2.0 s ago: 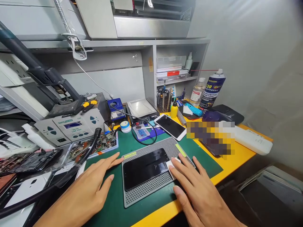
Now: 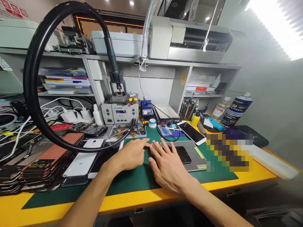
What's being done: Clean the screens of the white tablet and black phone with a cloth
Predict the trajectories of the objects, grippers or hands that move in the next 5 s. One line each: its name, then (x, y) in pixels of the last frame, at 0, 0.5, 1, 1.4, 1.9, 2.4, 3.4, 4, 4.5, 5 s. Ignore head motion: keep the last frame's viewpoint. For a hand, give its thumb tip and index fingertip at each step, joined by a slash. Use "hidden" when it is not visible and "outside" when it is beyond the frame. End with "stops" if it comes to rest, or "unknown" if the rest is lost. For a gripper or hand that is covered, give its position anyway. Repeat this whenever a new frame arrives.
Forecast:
small white cloth: (154, 146) (161, 155) (158, 150) (159, 157) (167, 154) (171, 153) (179, 147) (183, 145) (185, 144) (188, 149)
right hand: (150, 159)/(149, 146) (155, 170)/(153, 153) (153, 170)/(152, 153) (152, 172)/(152, 154) (158, 169)/(157, 150) (164, 170)/(162, 151) (174, 165)/(172, 150) (179, 159)/(177, 146) (181, 155)/(177, 144) (188, 164)/(182, 148)

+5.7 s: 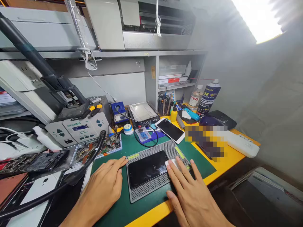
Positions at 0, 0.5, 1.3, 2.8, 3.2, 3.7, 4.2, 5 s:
small white cloth: (171, 165) (148, 173) (150, 160) (131, 176) (129, 183) (180, 175) (189, 158) (184, 156)
left hand: (120, 170)/(127, 158) (120, 170)/(127, 158) (121, 169)/(127, 159) (120, 170)/(126, 158) (120, 169)/(126, 158) (122, 183)/(129, 167) (62, 205)/(68, 192) (39, 167)/(47, 162)
right hand: (169, 191)/(165, 166) (140, 205)/(142, 177) (145, 183)/(143, 161) (130, 199)/(126, 178) (129, 202)/(126, 184) (184, 172)/(175, 172) (190, 152)/(184, 150) (161, 154)/(154, 152)

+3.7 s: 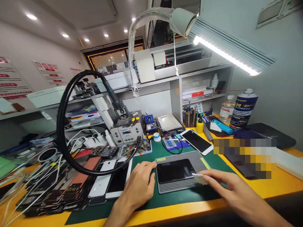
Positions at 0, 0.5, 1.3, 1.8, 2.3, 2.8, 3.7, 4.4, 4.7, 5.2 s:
small white cloth: (200, 178) (215, 170) (208, 167) (204, 164) stops
clear screen protector: hidden hidden hidden hidden hidden (171, 150) (176, 167) stops
left hand: (152, 174)/(158, 164) (121, 174)/(122, 169) (113, 150)/(114, 149) (119, 147)/(117, 146) (120, 143)/(120, 141) (149, 151)/(153, 158) (162, 179)/(161, 157) stops
right hand: (203, 176)/(196, 176) (215, 163)/(210, 162) (182, 156)/(177, 155) (130, 154)/(131, 155) unknown

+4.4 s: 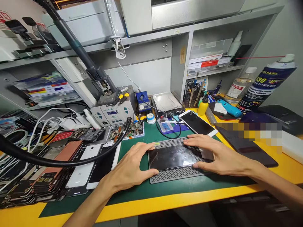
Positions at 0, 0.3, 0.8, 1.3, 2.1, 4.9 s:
left hand: (156, 171)/(156, 144) (157, 171)/(156, 144) (155, 169)/(155, 145) (155, 169)/(155, 147) (153, 167)/(156, 147) (160, 166)/(161, 149)

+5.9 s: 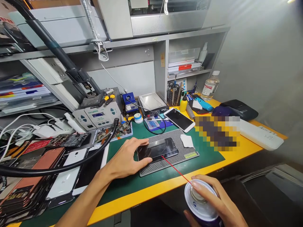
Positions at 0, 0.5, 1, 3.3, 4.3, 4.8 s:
blue spray can with red straw: (204, 211) (196, 207) (197, 207) (229, 83) (195, 90) (195, 90)
left hand: (150, 159)/(150, 142) (150, 161)/(150, 141) (151, 161)/(149, 141) (144, 159)/(149, 141) (149, 162)/(150, 141) (142, 165)/(142, 139)
right hand: (197, 204)/(192, 185) (191, 201)/(187, 186) (190, 201)/(185, 185) (232, 62)/(231, 61) (205, 104)/(208, 91) (177, 157)/(162, 134)

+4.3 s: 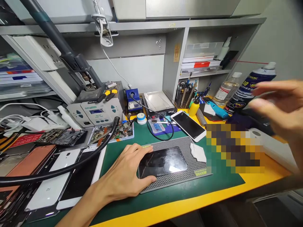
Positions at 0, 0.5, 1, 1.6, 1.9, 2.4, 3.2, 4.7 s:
left hand: (152, 176)/(154, 150) (142, 179)/(145, 146) (139, 178)/(144, 148) (141, 178)/(143, 148) (141, 179)/(142, 149) (141, 179)/(142, 150) (144, 177)/(145, 149) (163, 189)/(166, 166)
right hand: (232, 114)/(239, 97) (186, 175)/(169, 142) (187, 171)/(170, 144) (186, 170)/(171, 145) (188, 171)/(172, 145) (189, 171)/(173, 145) (187, 169)/(173, 146) (190, 169)/(172, 143)

